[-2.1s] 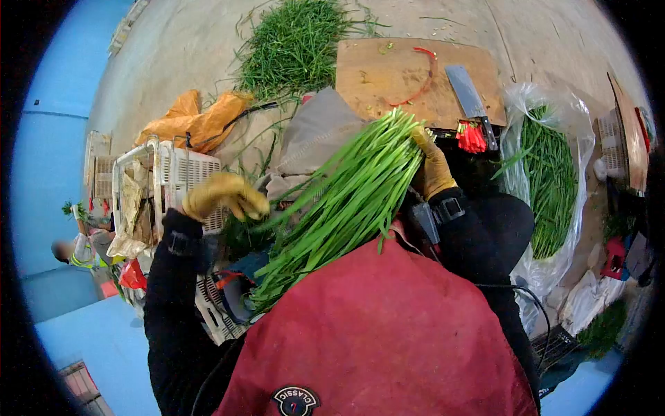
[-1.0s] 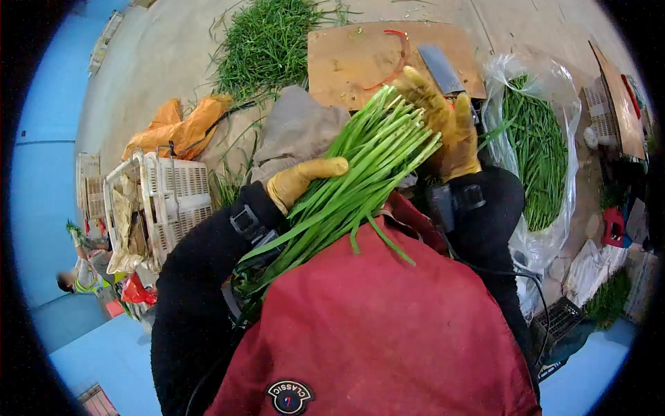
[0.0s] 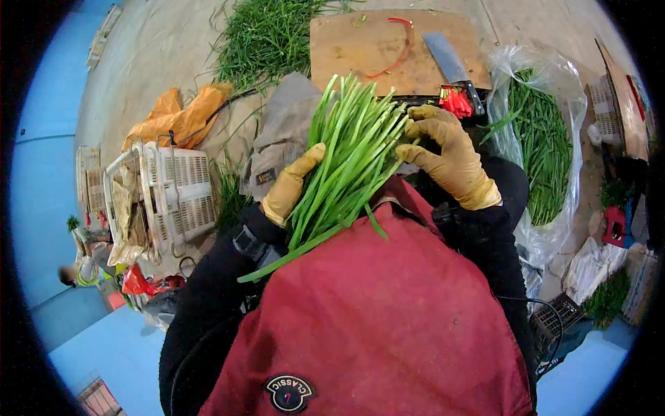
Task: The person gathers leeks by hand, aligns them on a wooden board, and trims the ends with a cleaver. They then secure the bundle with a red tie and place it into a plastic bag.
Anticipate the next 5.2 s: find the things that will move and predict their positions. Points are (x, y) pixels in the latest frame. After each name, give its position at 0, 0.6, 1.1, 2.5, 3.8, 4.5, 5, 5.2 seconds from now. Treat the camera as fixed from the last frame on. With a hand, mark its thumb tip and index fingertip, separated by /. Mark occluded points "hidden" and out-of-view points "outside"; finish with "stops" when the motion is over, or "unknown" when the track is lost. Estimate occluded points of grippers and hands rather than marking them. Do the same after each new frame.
large bunch of green leeks: (343, 161) (355, 164) (347, 164) (352, 161) (367, 166) (365, 162) (367, 162) (362, 165)
left hand: (318, 147)/(345, 150) (327, 162)/(351, 160) (328, 164)/(358, 160) (327, 133)/(357, 139) (354, 165)/(372, 169) (352, 158)/(373, 166) (350, 156)/(369, 165) (356, 158)/(374, 168)
right hand: (402, 158)/(410, 130) (430, 122)/(423, 120) (390, 151)/(397, 150) (400, 143)/(388, 139) (400, 120)/(393, 98) (404, 126)/(396, 94) (495, 102)/(485, 94) (392, 144)/(400, 142)

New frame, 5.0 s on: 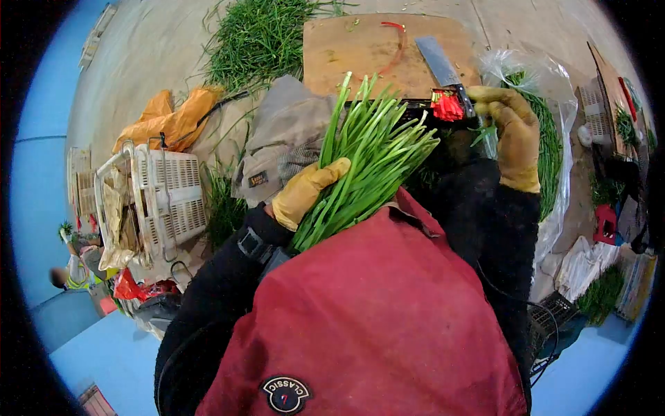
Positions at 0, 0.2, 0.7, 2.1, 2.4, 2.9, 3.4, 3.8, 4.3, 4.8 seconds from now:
left hand: (344, 158)/(364, 167) (350, 160)/(369, 170) (348, 164)/(364, 169) (353, 174)/(367, 168) (362, 182)/(374, 172) (347, 169)/(369, 167) (340, 172)/(362, 170) (354, 171)/(374, 159) (380, 135)/(381, 106) (399, 124)/(398, 109)
right hand: (487, 104)/(478, 97) (387, 146)/(394, 145) (416, 116)/(414, 118) (450, 137)/(444, 111) (397, 122)/(382, 108) (565, 122)/(546, 99) (459, 109)/(412, 88) (444, 153)/(401, 135) (414, 115)/(387, 89) (408, 121)/(393, 95)

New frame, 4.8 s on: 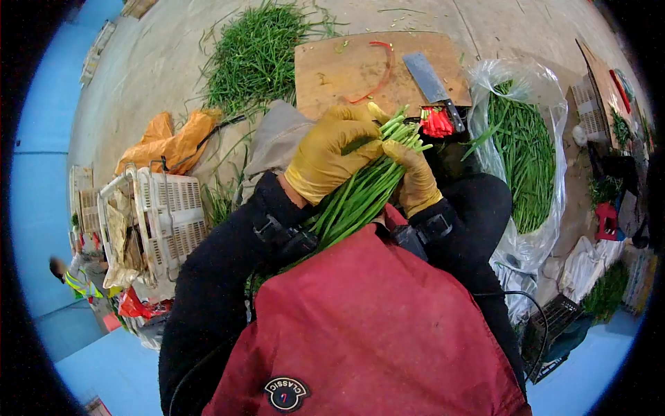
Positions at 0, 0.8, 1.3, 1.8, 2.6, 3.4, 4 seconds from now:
left hand: (381, 150)/(379, 136) (364, 128)/(368, 115) (369, 128)/(370, 112) (378, 110)/(381, 97) (369, 113)/(369, 111) (354, 108)/(351, 97) (362, 163)/(364, 160)
right hand: (390, 147)/(376, 121) (388, 139)/(373, 124) (392, 152)/(377, 124) (381, 136)/(373, 123) (388, 136)/(387, 129) (389, 136)/(378, 126) (389, 141)/(377, 125)

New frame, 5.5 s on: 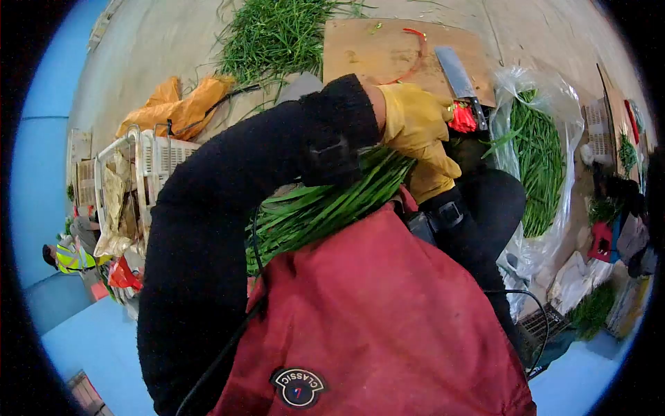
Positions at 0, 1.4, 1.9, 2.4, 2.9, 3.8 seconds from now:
large bunch of green leeks: (338, 203) (457, 93) (372, 4) (391, 26) (385, 56) (406, 55)
single red tie: (424, 56) (424, 56) (424, 56) (394, 84) (427, 53) (522, 53)
left hand: (435, 162)/(444, 140) (470, 118)/(479, 50) (389, 4)/outside (405, 23)/(417, 3) (417, 62)/(423, 40) (425, 68)/(428, 35)
right hand: (413, 142)/(403, 120) (528, 77)/(528, 56) (459, 64)/(454, 57) (410, 83)/(408, 81) (425, 78)/(426, 77) (529, 210)/(529, 211)

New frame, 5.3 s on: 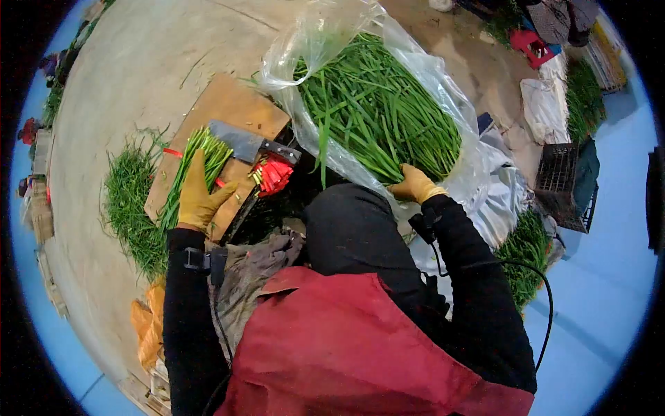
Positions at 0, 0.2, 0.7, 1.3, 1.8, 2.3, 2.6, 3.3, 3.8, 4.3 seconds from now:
large bunch of green leeks: (193, 172) (192, 187) stops
clear plastic bag of leeks: (376, 109) (376, 109) (376, 109) (376, 109) (376, 109) (376, 109) (330, 87) (350, 105) (352, 100) (359, 87)
left hand: (234, 186)/(200, 150) (244, 184)/(212, 145) (262, 175)/(237, 140) (268, 190)/(254, 159) (273, 192)/(261, 162) (270, 190)/(259, 163) (265, 189)/(256, 163) (280, 199)/(272, 170) (303, 154)/(301, 140) (266, 139)/(266, 126)
right hand: (388, 190)/(398, 174) (388, 192)/(397, 176) (390, 146)/(400, 136) (306, 72)/(305, 63) (332, 55)/(330, 48) (306, 70)/(309, 67) (309, 60)/(312, 54) outside (344, 86)/(350, 88) (295, 77)/(307, 73)

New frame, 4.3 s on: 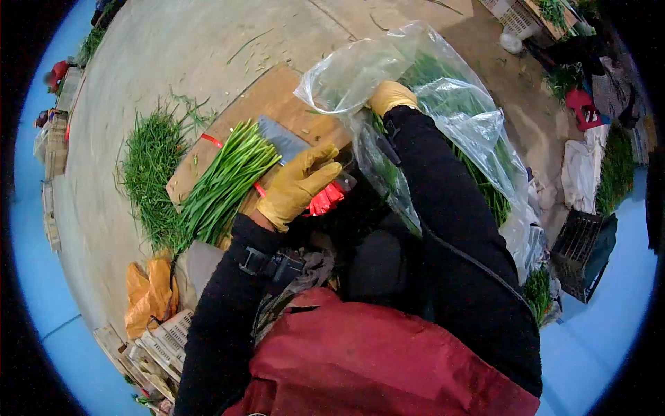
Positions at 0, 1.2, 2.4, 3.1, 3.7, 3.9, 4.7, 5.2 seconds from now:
large bunch of green leeks: (226, 178) (226, 178) (226, 178) (233, 176) (239, 166) (232, 173) (233, 176) (237, 176)
clear plastic bag of leeks: (431, 125) (406, 155) stops
few loose leek stalks: hidden (372, 193) (249, 256) (212, 170) hidden hidden hidden hidden
left hand: (334, 169)/(334, 150) (349, 213)/(352, 203) (271, 276)/(291, 248) (189, 209)/(192, 192) (241, 197)/(224, 160) (240, 200)/(218, 162) (227, 181)/(221, 167) (230, 179)/(225, 169)
right hand: (367, 94)/(379, 91) (425, 217)/(416, 202) (225, 257)/(206, 218) (245, 156)/(241, 152) (275, 145)/(277, 139) (268, 164)/(267, 159) (256, 162)/(259, 157) (256, 151)/(267, 144)

